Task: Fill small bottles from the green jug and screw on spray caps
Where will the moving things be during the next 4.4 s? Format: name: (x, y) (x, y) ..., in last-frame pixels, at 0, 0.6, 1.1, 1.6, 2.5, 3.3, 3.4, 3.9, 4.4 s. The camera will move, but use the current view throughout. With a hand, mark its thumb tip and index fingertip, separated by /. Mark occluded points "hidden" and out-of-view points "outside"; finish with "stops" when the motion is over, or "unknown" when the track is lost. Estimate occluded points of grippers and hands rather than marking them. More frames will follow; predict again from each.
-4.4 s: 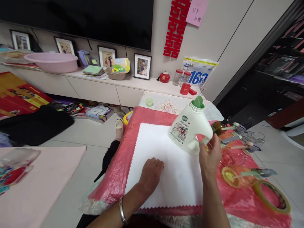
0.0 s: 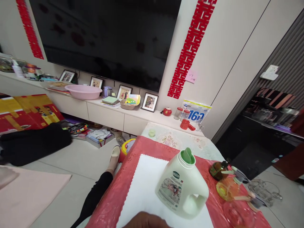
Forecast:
round yellow bottle: hidden hidden hidden (230, 205) (207, 161) (207, 157) (207, 157) (208, 156) (208, 154)
grey spray cap with tube: hidden hidden (139, 154) (150, 166) (151, 169) stops

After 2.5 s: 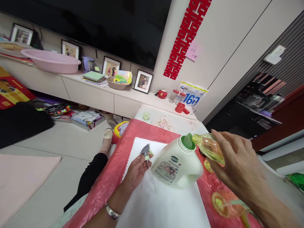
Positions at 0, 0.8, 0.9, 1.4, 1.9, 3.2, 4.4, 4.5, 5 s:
round yellow bottle: (209, 148) (210, 144) (210, 144) (211, 143) (212, 140) (212, 134) (226, 175) (212, 200) (164, 209)
grey spray cap with tube: (146, 152) (146, 152) (146, 152) (147, 152) (147, 152) (146, 152) (143, 151) (139, 152) (121, 154)
left hand: (146, 156)/(148, 154) (145, 156)/(148, 154) (145, 156)/(148, 154) (145, 156)/(148, 153) (145, 156)/(148, 154) (145, 156)/(148, 153) (144, 155)/(144, 152) (139, 154)/(141, 151) (120, 156)/(123, 150)
right hand: (215, 152)/(214, 133) (220, 151)/(213, 129) (221, 151)/(214, 130) (225, 151)/(215, 130) (224, 149)/(213, 130) (223, 139)/(208, 126) (221, 184)/(223, 149) (209, 215)/(210, 170) (165, 218)/(168, 189)

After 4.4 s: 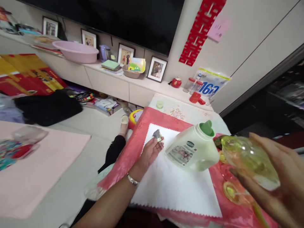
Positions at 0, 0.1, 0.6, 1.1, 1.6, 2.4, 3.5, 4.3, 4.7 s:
round yellow bottle: (249, 161) (229, 182) (177, 184) (175, 185) (173, 182) (172, 182) (171, 182) (165, 182) (167, 179)
grey spray cap with tube: (158, 136) (154, 136) (139, 136) (151, 142) (159, 150) (158, 149) (160, 152) (156, 151) (156, 151)
left hand: (158, 139)/(159, 137) (154, 138)/(156, 136) (139, 138)/(141, 132) (152, 145)/(154, 145) (162, 160)/(163, 154) (162, 159)/(161, 152) (164, 161)/(166, 156) (160, 158)/(160, 154) (159, 155)/(159, 157)
right hand: (241, 170)/(249, 137) (224, 193)/(229, 157) (177, 191)/(181, 170) (171, 192)/(181, 169) (169, 188)/(179, 166) (168, 188)/(178, 169) (167, 188)/(178, 170) (182, 177)/(170, 168) (178, 188)/(181, 171)

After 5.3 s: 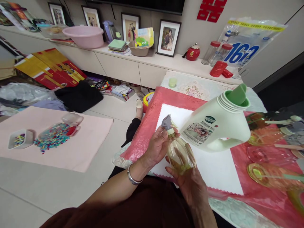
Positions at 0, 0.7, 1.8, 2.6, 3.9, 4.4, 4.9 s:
round yellow bottle: (181, 155) (180, 155) (181, 156) (181, 158) (181, 96) (185, 92) (184, 92)
grey spray cap with tube: (168, 124) (168, 123) (171, 125) (172, 127) (186, 81) (190, 77) (191, 77)
left hand: (171, 132)/(171, 129) (172, 133)/(172, 127) (174, 135)/(174, 131) (173, 137)/(177, 133) (188, 99)/(183, 90) (189, 99)/(183, 87) (178, 114)/(175, 106)
right hand: (193, 167)/(187, 145) (197, 160)/(175, 151) (197, 157)/(173, 156) (196, 157)/(174, 155) unknown

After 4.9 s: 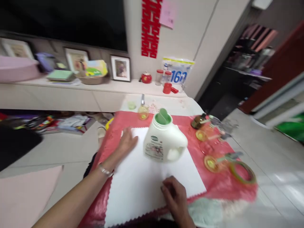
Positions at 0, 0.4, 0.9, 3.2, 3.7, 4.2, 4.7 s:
ribbed yellow bottle: (215, 163) (215, 163) (218, 166) hidden hidden hidden (190, 122)
grey spray cap with tube: (234, 156) (234, 156) (234, 155) (153, 171) (141, 165) (126, 148) (133, 153)
left hand: (139, 137)/(136, 129) (137, 172)/(138, 159) (136, 174)/(138, 162) (149, 203)/(150, 175) (138, 187)/(132, 165) (121, 157)/(126, 149) (132, 160)/(134, 154)
right hand: (162, 188)/(163, 190) (221, 177)/(238, 173) (211, 166)/(223, 163) unknown

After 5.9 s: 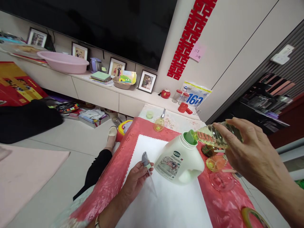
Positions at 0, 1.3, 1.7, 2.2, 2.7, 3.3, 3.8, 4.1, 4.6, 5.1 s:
ribbed yellow bottle: (216, 136) hidden (178, 209) (170, 206) (167, 206) (166, 208) (163, 214) (162, 208) (162, 204) (162, 203)
grey spray cap with tube: (146, 160) (144, 160) (135, 155) (141, 158) (151, 170) (151, 171) (150, 169) (147, 165) stops
left hand: (149, 166)/(149, 162) (147, 166)/(146, 162) (138, 158)/(138, 155) (145, 165)/(145, 159) (155, 184)/(156, 171) (155, 187)/(157, 173) (154, 185)/(155, 171) (152, 180)/(153, 168) (150, 178)/(152, 167) (151, 177)/(150, 166)

